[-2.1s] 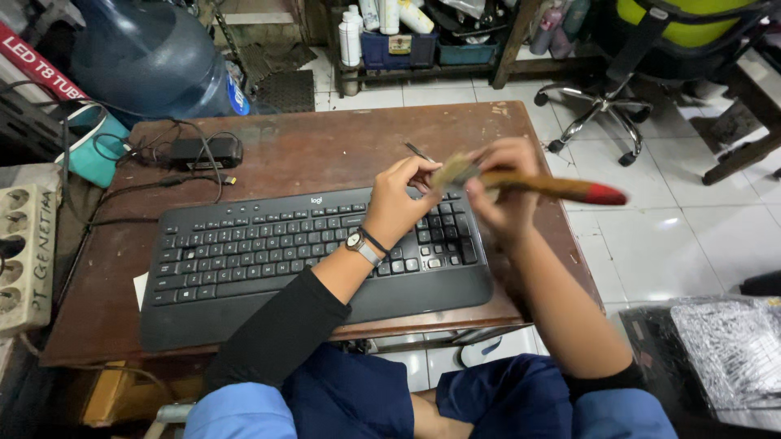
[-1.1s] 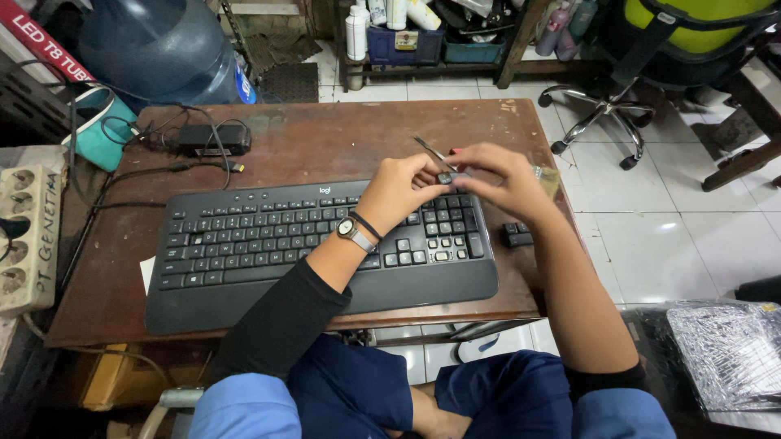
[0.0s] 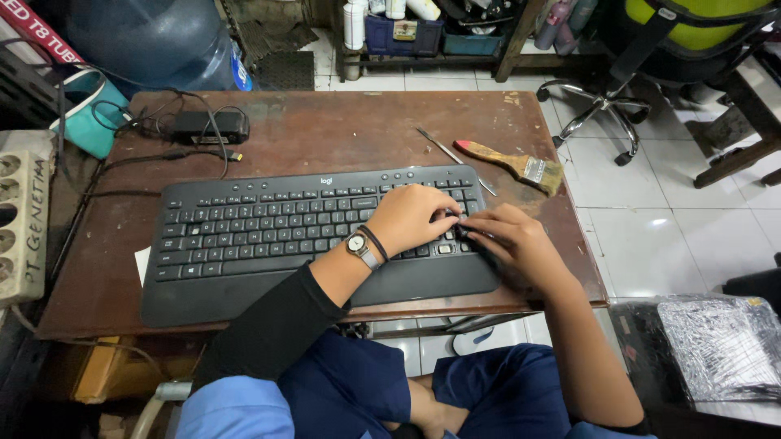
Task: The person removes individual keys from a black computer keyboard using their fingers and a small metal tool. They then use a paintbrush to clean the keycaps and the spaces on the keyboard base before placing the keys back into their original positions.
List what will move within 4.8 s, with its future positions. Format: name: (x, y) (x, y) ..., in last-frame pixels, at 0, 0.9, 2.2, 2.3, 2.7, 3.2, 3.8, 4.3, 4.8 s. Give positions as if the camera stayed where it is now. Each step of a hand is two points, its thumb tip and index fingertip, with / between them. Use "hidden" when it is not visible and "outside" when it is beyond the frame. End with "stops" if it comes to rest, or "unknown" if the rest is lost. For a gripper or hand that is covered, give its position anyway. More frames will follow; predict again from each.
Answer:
left hand: (452, 218)/(457, 214) (445, 218)/(443, 215) (454, 260)/(458, 229) (454, 260)/(457, 227) (454, 262)/(461, 231) (455, 260)/(461, 230) (476, 267)/(471, 232) (477, 267)/(469, 233) (443, 262)/(439, 221)
right hand: (469, 236)/(462, 225) (467, 239)/(462, 230) (474, 238)/(467, 237) (475, 236)/(469, 237) (473, 238)/(467, 241) (465, 243)/(465, 243) (553, 218)/(547, 211) (530, 216)/(529, 212) (528, 217)/(527, 212)

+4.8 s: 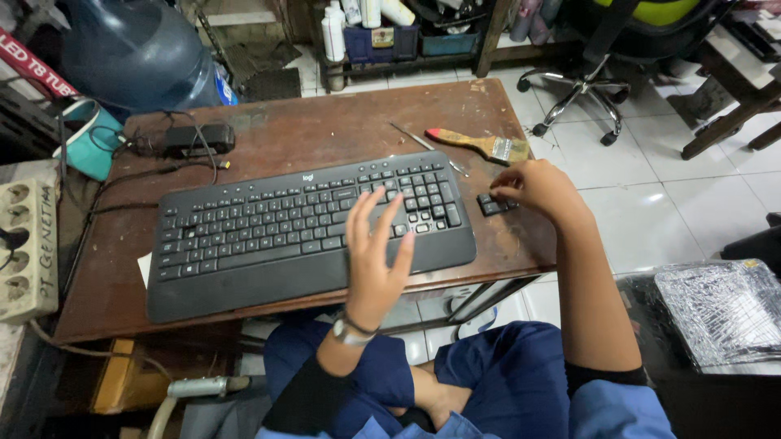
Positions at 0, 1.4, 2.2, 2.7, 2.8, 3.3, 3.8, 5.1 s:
wooden paintbrush with red tip: (480, 144) (479, 116) (480, 137) (494, 123) (523, 111) (529, 114) (521, 124) (504, 114)
black keycap: (499, 194) (414, 133) (405, 148) (415, 134) stops
left hand: (409, 233)/(401, 195) (423, 142)/(422, 124) (418, 148)/(422, 130) (419, 139)/(420, 124) (421, 140)/(421, 124) (424, 139)/(421, 124) (418, 132)/(415, 125) (422, 134)/(412, 130)
right hand: (496, 193)/(496, 189) (486, 134)/(496, 125) (425, 150)/(463, 131) (448, 124)/(486, 119) (479, 105)/(508, 103) (479, 106)/(509, 111) (472, 127)/(508, 117) (461, 112)/(487, 108)

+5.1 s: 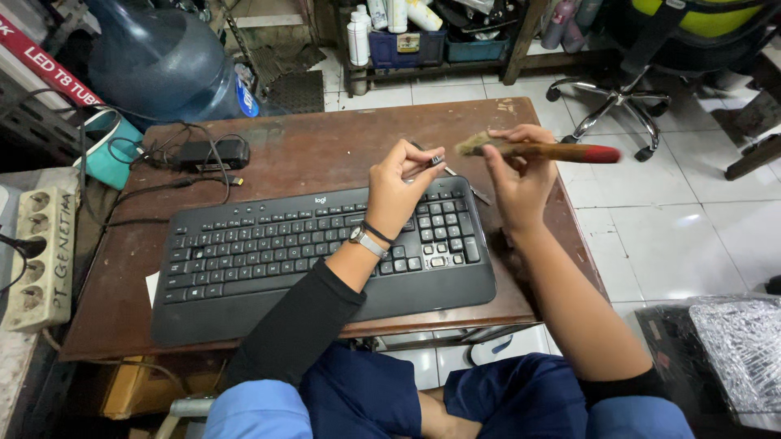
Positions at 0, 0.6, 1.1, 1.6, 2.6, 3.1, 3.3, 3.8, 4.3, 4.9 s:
wooden paintbrush with red tip: (537, 150) (549, 172) (526, 142) (516, 143) (506, 163) stops
black keycap: (436, 160) (437, 161) (441, 167) (433, 152) (443, 203) (436, 238) (437, 243) (438, 242) hidden hidden
left hand: (443, 166)/(433, 160) (442, 166)/(429, 162) (458, 176)/(440, 172) (429, 154)/(429, 138) (431, 178)/(436, 159) (428, 231)/(430, 227) (430, 239)/(430, 234) (434, 248)/(432, 237) (433, 248)/(434, 235) (433, 239)/(453, 215)
right hand: (488, 145)/(517, 142) (496, 181)/(520, 159) (479, 150)/(504, 144) (505, 165)/(523, 139) (446, 217)/(447, 205) (439, 253)/(443, 241) (441, 254)/(445, 244) (447, 253)/(455, 248) (445, 248)/(453, 250) (430, 272)/(439, 247)

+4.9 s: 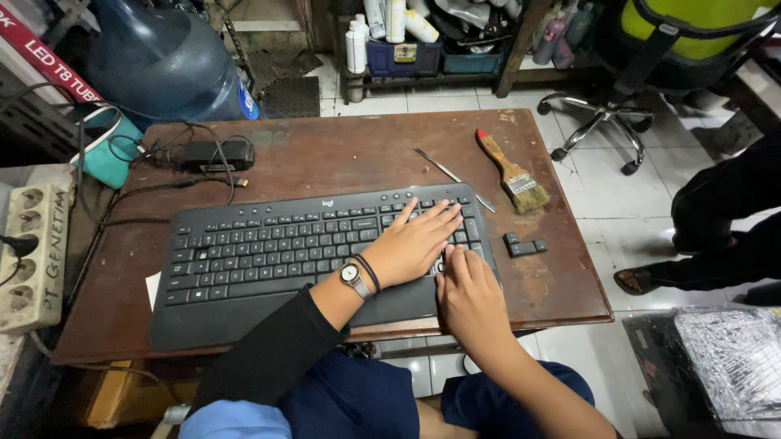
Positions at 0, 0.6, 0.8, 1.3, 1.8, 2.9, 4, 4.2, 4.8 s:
left hand: (444, 245)/(463, 221) (438, 245)/(461, 223) (439, 243)/(460, 222) (439, 239)/(451, 219) (439, 239)/(448, 222) (441, 250)/(468, 227) (441, 231)/(451, 219) (442, 233)/(450, 221) (437, 227)/(443, 218)
right hand: (440, 276)/(450, 252) (448, 248)/(454, 253) (453, 257)/(454, 246) (455, 262)/(460, 250) (454, 279)/(457, 278) (442, 270)/(444, 270) (456, 271)/(442, 255) (456, 259)/(444, 253) (466, 257)/(466, 239)

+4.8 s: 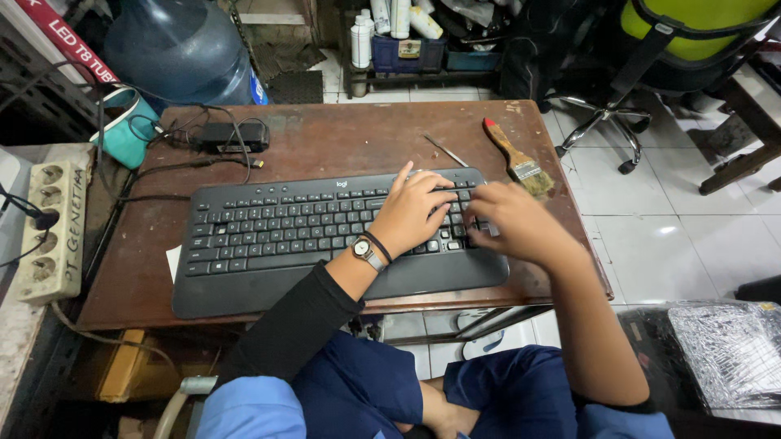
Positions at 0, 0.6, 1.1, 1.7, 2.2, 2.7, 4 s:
wooden paintbrush with red tip: (517, 159) (517, 159) (517, 159) (517, 159) (506, 147) (550, 104) (507, 153)
black keycap: (517, 218) (517, 218) (452, 194) (441, 172) (438, 147) (445, 165) (429, 164)
left hand: (447, 208)/(452, 200) (461, 229)/(460, 224) (457, 211)/(460, 178) (443, 182)/(448, 165) (442, 158)/(444, 137) (447, 174)/(451, 153) (435, 176)/(444, 151)
right hand: (475, 236)/(475, 219) (520, 215)/(529, 207) (448, 207)/(453, 163) (440, 180)/(444, 162) (494, 177)/(515, 146) (501, 127)/(528, 115) (461, 155)/(473, 150)

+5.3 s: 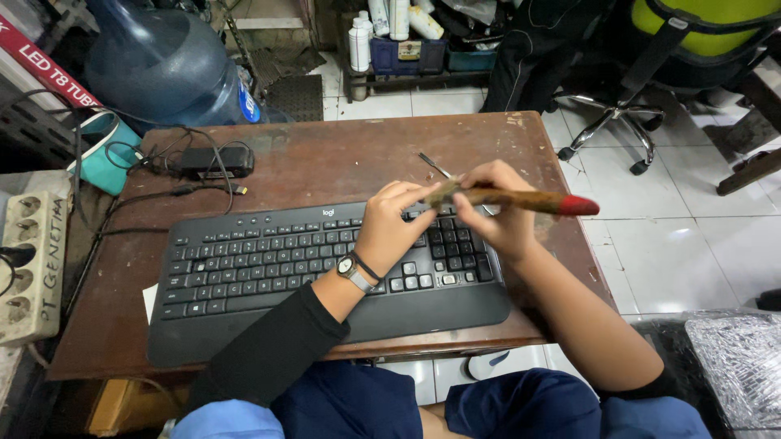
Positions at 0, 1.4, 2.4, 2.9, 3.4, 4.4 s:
wooden paintbrush with red tip: (512, 199) (511, 195) (511, 208) (520, 196) (531, 183) (519, 207)
left hand: (432, 209)/(441, 185) (432, 208)/(439, 184) (432, 209)/(435, 173) (437, 204)/(437, 182) (433, 201)/(435, 178) (434, 192)/(436, 182)
right hand: (452, 196)/(464, 187) (455, 195)/(468, 187) (452, 203)/(464, 194) (464, 190)/(476, 183) (475, 174)/(489, 168) (453, 201)/(467, 190)

